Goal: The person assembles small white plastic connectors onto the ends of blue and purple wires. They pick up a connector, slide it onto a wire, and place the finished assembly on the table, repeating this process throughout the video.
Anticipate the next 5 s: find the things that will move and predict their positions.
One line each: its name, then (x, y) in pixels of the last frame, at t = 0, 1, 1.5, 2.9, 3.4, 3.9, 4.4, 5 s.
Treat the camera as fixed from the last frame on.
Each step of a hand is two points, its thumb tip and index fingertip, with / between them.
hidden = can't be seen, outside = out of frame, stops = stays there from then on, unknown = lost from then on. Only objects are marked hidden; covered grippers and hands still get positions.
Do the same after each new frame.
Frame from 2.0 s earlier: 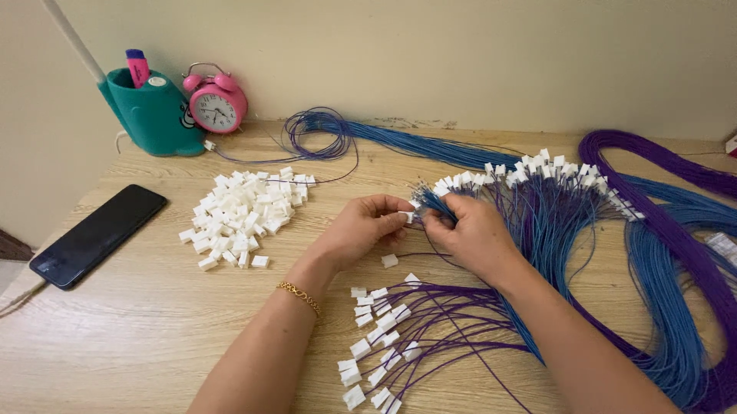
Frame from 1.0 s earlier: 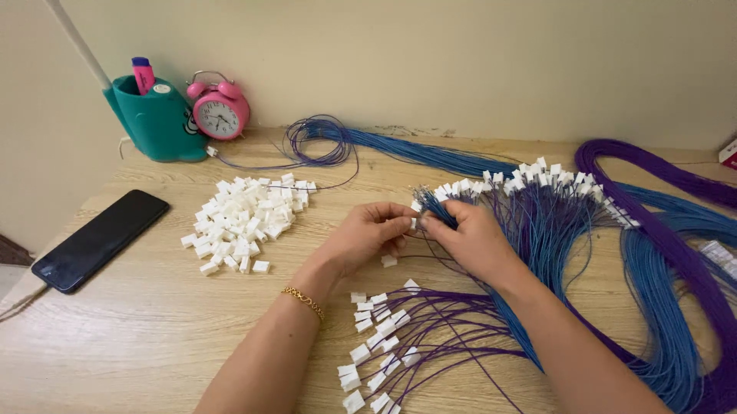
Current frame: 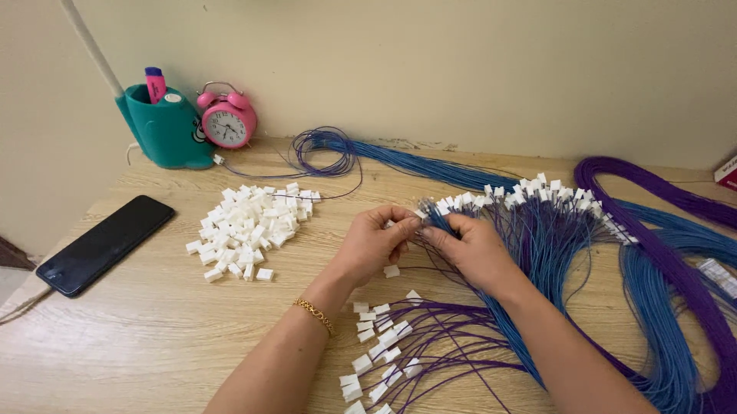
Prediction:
bundle of blue wires: (442, 223) (445, 215) (445, 216) (446, 210) (442, 218) (461, 206) (447, 214) (447, 218)
white connector on purple wire: (415, 231) (405, 220) (411, 222) (415, 217) (416, 220) (401, 221) (401, 221) hidden
white connector on purple wire: (391, 271) (391, 271) (391, 271) (391, 271) (391, 271) (391, 271) (408, 236) (406, 234)
left hand: (415, 222)/(412, 221) (400, 212)/(408, 205) (404, 213)/(412, 210) (405, 211)/(401, 196) (412, 208)/(413, 209) (406, 266)/(404, 238) (396, 242)/(401, 236) (400, 231)/(410, 229)
right hand: (421, 227)/(432, 244) (429, 230)/(433, 229) (429, 228)/(436, 229) (439, 221)/(447, 234) (427, 226)/(436, 243) (441, 216)/(446, 222) (441, 221)/(444, 231) (432, 234)/(436, 235)

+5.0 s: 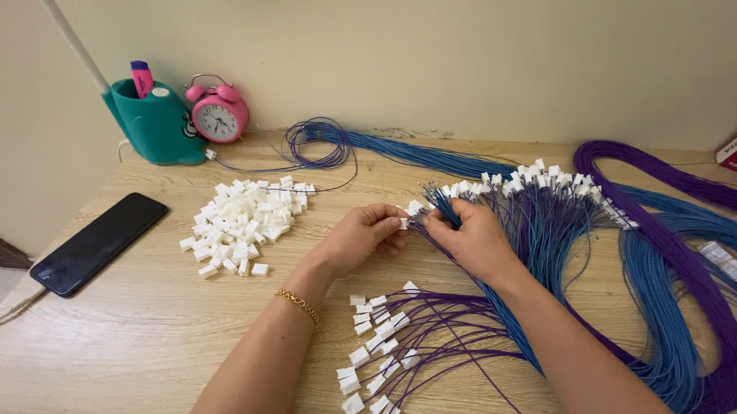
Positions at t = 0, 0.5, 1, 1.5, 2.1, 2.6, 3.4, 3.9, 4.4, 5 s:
bundle of blue wires: (443, 207) (440, 209) (439, 208) (438, 208) (439, 211) (430, 214) (427, 219) (431, 218) (456, 193) (462, 192)
white connector on purple wire: (403, 224) (405, 226) (408, 224) (408, 223) (409, 222) (406, 224) (406, 229) (406, 228) (391, 234) (391, 234)
left hand: (397, 221)/(407, 219) (400, 222)/(408, 220) (404, 220)/(411, 220) (401, 219)/(409, 219) (402, 219)/(410, 217) (400, 222)/(406, 217) (401, 223)/(408, 220) (399, 223)/(406, 220) (415, 251)/(418, 235) (404, 297)/(423, 292)
right hand: (429, 224)/(433, 225) (428, 226)/(431, 228) (427, 228)/(432, 231) (426, 225)/(431, 230) (427, 229)/(435, 234) (417, 228)/(429, 233) (417, 230)/(426, 237) (419, 230)/(426, 238) (443, 203)/(439, 201) (450, 198)/(444, 202)

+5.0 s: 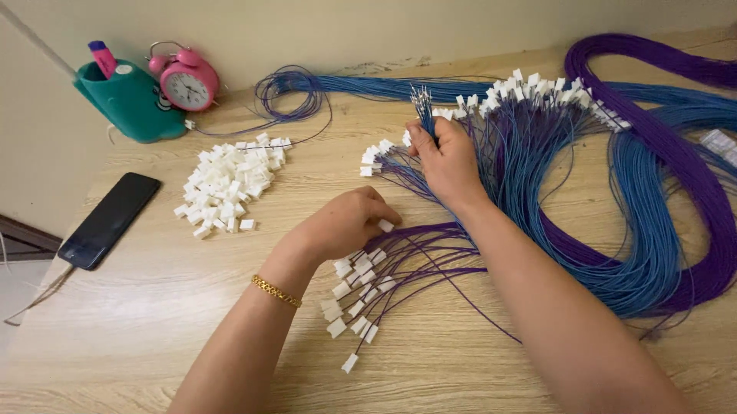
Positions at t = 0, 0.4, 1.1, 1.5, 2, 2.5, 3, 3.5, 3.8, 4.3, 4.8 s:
bundle of blue wires: (426, 117) (428, 116) (387, 204) (382, 238) (385, 271) (400, 260) (399, 219) (379, 210) (381, 168) (386, 158) (390, 158)
white connector on purple wire: (386, 225) (383, 219) (359, 208) (362, 212) (364, 212) (361, 216) (366, 329) (337, 369) (337, 369) (337, 369) hidden
bunch of purple wires with white connectors: (371, 287) (371, 287) (371, 287) (371, 287) (374, 297) (375, 282) (372, 234) (361, 257) stops
left hand: (382, 230)/(400, 223) (383, 225)/(393, 218) (363, 215)/(373, 207) (362, 219)/(370, 207) (362, 218)/(368, 208) (355, 223)/(366, 211) (358, 343)/(378, 331) (302, 309)/(310, 298) (336, 226)/(338, 209) (358, 227)/(357, 225) (374, 169)/(377, 166)
right hand: (414, 126)/(411, 132) (416, 123)/(412, 140) (395, 248)/(392, 225) (396, 264)/(380, 239) (413, 311)/(385, 256) (418, 274)/(402, 263) (409, 242)/(405, 239) (368, 239)/(361, 206) (378, 169)/(395, 193) (381, 168)/(386, 177) (382, 167)/(393, 179)

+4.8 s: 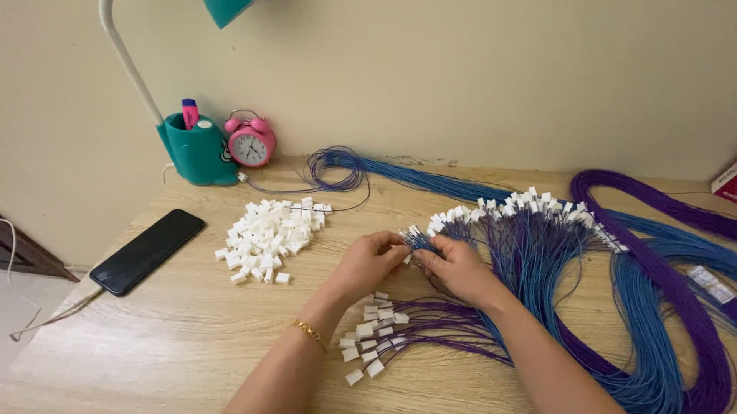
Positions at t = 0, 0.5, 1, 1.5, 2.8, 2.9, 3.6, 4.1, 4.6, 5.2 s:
bundle of blue wires: (424, 244) (435, 239) (441, 239) (443, 240) (445, 245) (445, 244) (439, 245) (439, 245) (437, 246) (431, 246)
right hand: (416, 250)/(423, 262) (430, 248)/(431, 254) (432, 247)/(435, 254) (423, 250)/(428, 252) (426, 254)/(431, 253) (428, 253)/(433, 253) (424, 257)/(432, 260) (426, 255)/(440, 259) (423, 255)/(437, 264) (418, 253)/(436, 262)

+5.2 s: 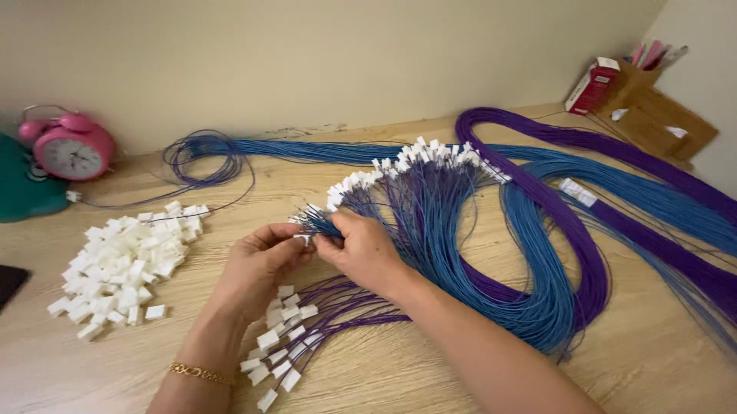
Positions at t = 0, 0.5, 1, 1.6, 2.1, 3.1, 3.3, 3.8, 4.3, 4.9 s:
bundle of blue wires: (325, 225) (324, 229) (339, 210) (317, 225) (317, 226) (317, 229) (318, 225) (324, 226) (323, 224) (338, 208)
left hand: (305, 243)/(302, 232) (306, 246)/(302, 235) (299, 245)/(295, 234) (289, 296)/(290, 276) (272, 307)/(277, 289) (277, 317)/(278, 311) (278, 308)/(279, 305) (297, 237)/(300, 230) (296, 232)/(299, 228) (296, 230)/(301, 229)
right hand: (311, 237)/(334, 241) (312, 241)/(327, 242) (329, 217)/(342, 228) (316, 235)/(322, 243) (315, 236)/(321, 242) (315, 241)/(322, 241) (317, 238)/(323, 243) (317, 235)/(326, 241) (320, 235)/(326, 243) (324, 213)/(330, 234)

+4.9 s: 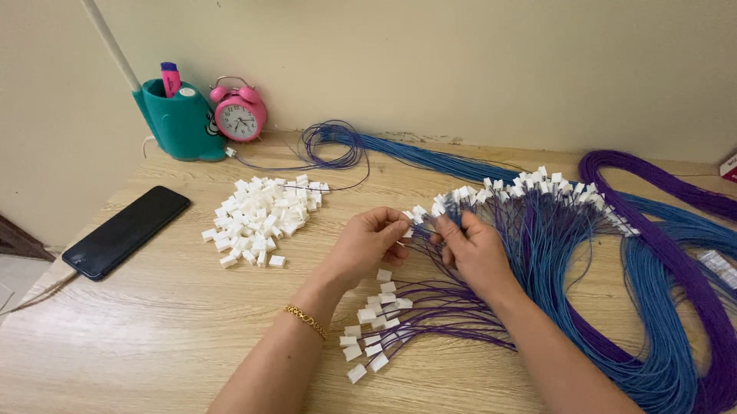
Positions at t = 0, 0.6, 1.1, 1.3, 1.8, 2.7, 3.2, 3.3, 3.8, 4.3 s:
bundle of blue wires: (453, 214) (452, 218) (452, 220) (451, 221) (449, 223) (451, 222) (444, 223) (444, 222) (427, 227) (439, 220)
left hand: (407, 224)/(410, 225) (404, 224)/(407, 219) (398, 223)/(401, 208) (400, 226)/(403, 206) (402, 229)/(405, 209) (409, 230)/(411, 213) (417, 231)/(416, 216) (416, 230)/(415, 215) (395, 234)/(395, 215) (399, 289)/(405, 278)
right hand: (438, 215)/(437, 237) (429, 228)/(436, 231) (432, 234)/(438, 233) (428, 236)/(435, 235) (430, 237)/(437, 241) (429, 229)/(438, 238) (432, 232)/(443, 241) (429, 235)/(442, 242) (417, 237)/(416, 247) (432, 224)/(432, 245)

